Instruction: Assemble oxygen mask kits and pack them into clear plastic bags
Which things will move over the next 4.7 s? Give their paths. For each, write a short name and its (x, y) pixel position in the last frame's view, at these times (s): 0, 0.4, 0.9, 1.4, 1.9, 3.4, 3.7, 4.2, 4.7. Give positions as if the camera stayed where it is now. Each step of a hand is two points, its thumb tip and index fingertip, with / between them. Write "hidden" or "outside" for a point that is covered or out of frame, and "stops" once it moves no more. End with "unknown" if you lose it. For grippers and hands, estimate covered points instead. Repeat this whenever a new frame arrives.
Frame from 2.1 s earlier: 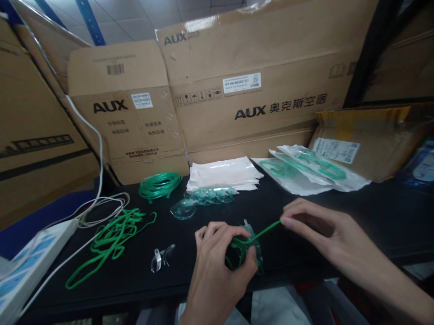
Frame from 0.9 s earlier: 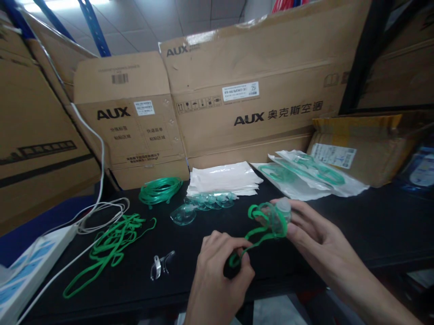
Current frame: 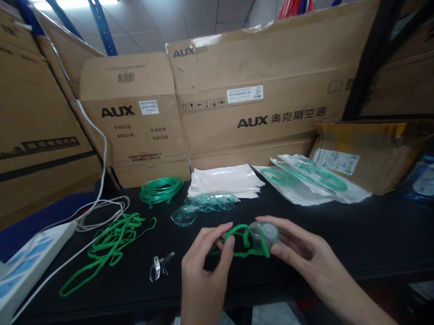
clear oxygen mask with green strap: (260, 237) (258, 234) (257, 233) (253, 249) (271, 224) (265, 248) stops
coil of green oxygen tubing: (161, 189) (161, 189) (161, 189) (161, 189) (161, 189) (163, 181) (163, 178) (154, 150) (165, 186)
left hand: (229, 239)/(234, 229) (239, 245)/(239, 233) (236, 243)/(238, 247) (236, 246)/(239, 252) (219, 212)/(218, 209) (168, 172)/(167, 173) (162, 164)/(160, 165) (148, 142)/(149, 144) (171, 184)/(167, 184)
right hand: (267, 244)/(255, 224) (261, 244)/(255, 225) (266, 240)/(255, 223) (252, 260)/(241, 242) (264, 227)/(262, 217) (255, 254)/(244, 237) stops

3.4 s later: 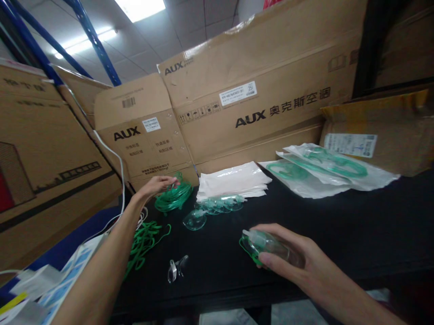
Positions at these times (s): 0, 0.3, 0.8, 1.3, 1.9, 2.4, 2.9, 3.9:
clear oxygen mask with green strap: (268, 247) (267, 246) (269, 245) (268, 248) (267, 249) (267, 248) (268, 249) (298, 225)
coil of green oxygen tubing: (174, 190) (173, 186) (161, 163) (176, 194) (173, 185) (163, 177) (176, 195) (135, 147)
left hand: (176, 181)/(176, 181) (170, 174)/(169, 175) (154, 157)/(156, 158) (181, 192)/(177, 192) (170, 178)/(167, 177) (154, 158)/(153, 164) (185, 195)/(181, 194) (137, 132)/(139, 138)
right hand: (256, 253)/(248, 238) (257, 254)/(248, 239) (259, 251)/(251, 236) (258, 254)/(250, 237) (258, 256)/(248, 239) (257, 256)/(247, 239) (258, 257)/(246, 240) (299, 216)/(289, 215)

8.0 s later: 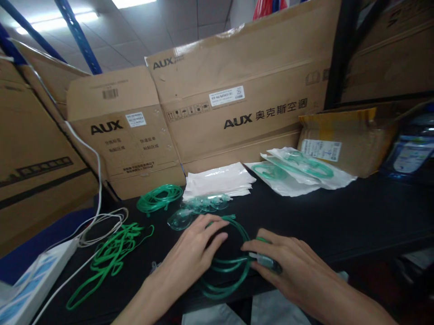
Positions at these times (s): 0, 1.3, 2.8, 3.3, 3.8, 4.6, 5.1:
clear oxygen mask with green strap: (266, 261) (246, 231) (258, 221) (251, 214) (238, 213) (246, 220) (241, 220)
coil of green oxygen tubing: (225, 257) (212, 243) (235, 263) (234, 255) (234, 257) (221, 255) (220, 257)
left hand: (221, 239)/(230, 226) (243, 271)/(237, 264) (223, 232)/(220, 227) (212, 230)/(213, 227) (215, 228)/(219, 224) (220, 224)/(227, 224) (221, 224)/(226, 224)
right hand: (259, 264)/(240, 252) (240, 231)/(238, 230) (245, 228)/(250, 221) (237, 225)/(242, 216) (222, 221)/(230, 213) (233, 224)/(236, 229) (228, 223)/(233, 230)

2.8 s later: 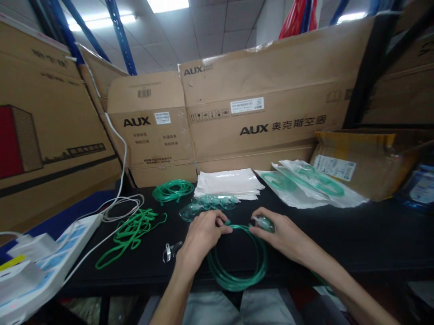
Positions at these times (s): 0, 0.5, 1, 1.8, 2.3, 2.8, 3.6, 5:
clear oxygen mask with green strap: (263, 223) (258, 215) (247, 213) (253, 220) (248, 220) (247, 220) (244, 220) (246, 224)
coil of green oxygen tubing: (237, 257) (237, 251) (238, 252) (226, 247) (225, 248) (225, 248) (226, 248) (229, 248)
left hand: (228, 229)/(226, 224) (219, 226)/(220, 223) (223, 224)/(227, 221) (228, 221)/(234, 222) (230, 220)/(234, 221) (229, 221)/(232, 222) (226, 219)/(229, 222) (224, 218)/(228, 220)
right hand: (251, 227)/(255, 222) (245, 223)/(249, 217) (233, 216)/(239, 212) (241, 221)/(242, 227) (237, 220)/(240, 227) (235, 221)/(238, 227) (231, 220)/(233, 225) (233, 217)/(236, 226)

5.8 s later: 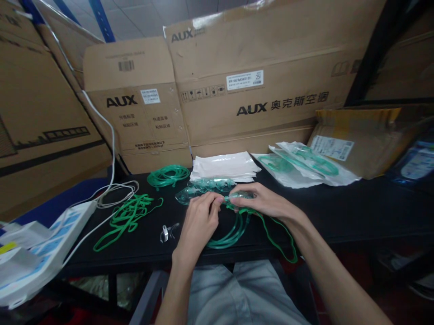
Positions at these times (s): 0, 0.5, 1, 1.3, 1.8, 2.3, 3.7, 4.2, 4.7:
clear oxygen mask with green strap: (241, 200) (241, 204) (242, 204) (241, 202) (241, 203) (240, 199) (242, 205) (232, 195) (237, 191)
coil of green oxygen tubing: (225, 227) (226, 229) (228, 229) (228, 228) (228, 231) (226, 233) (231, 243) (239, 235) (247, 229)
left hand: (221, 199)/(225, 205) (225, 205)/(225, 209) (221, 200)/(226, 199) (220, 198)/(224, 196) (219, 201)/(225, 202) (220, 200)/(224, 207) (216, 215)/(217, 213) (219, 213)/(222, 208) (227, 208)/(231, 196)
right hand: (228, 201)/(229, 206) (228, 205)/(231, 212) (228, 196)/(232, 207) (231, 192)/(234, 206) (230, 197)/(232, 204) (227, 200)/(229, 203) (245, 222)/(259, 227) (251, 205)/(245, 206) (251, 196)/(247, 196)

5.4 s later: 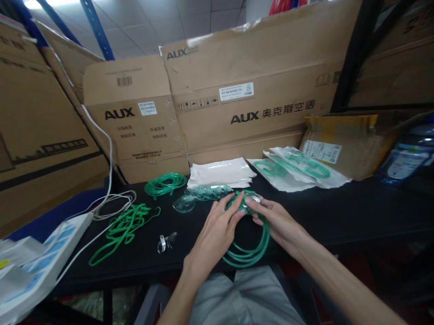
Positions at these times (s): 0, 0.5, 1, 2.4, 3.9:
clear oxygen mask with green strap: (248, 202) (269, 198) (268, 200) (273, 229) (266, 226)
coil of green oxygen tubing: (245, 233) (261, 225) (262, 229) (271, 266) (267, 265)
clear plastic bag with white backing: hidden (223, 170) (217, 171) (216, 183) (222, 193)
left hand: (241, 214)/(246, 194) (254, 191)/(253, 178) (260, 174)/(257, 169) (225, 219)/(233, 216) (243, 219)/(249, 216)
right hand: (245, 200)/(243, 202) (263, 195)/(260, 191) (267, 198)/(263, 199) (278, 229)/(268, 225) (269, 228)/(259, 216)

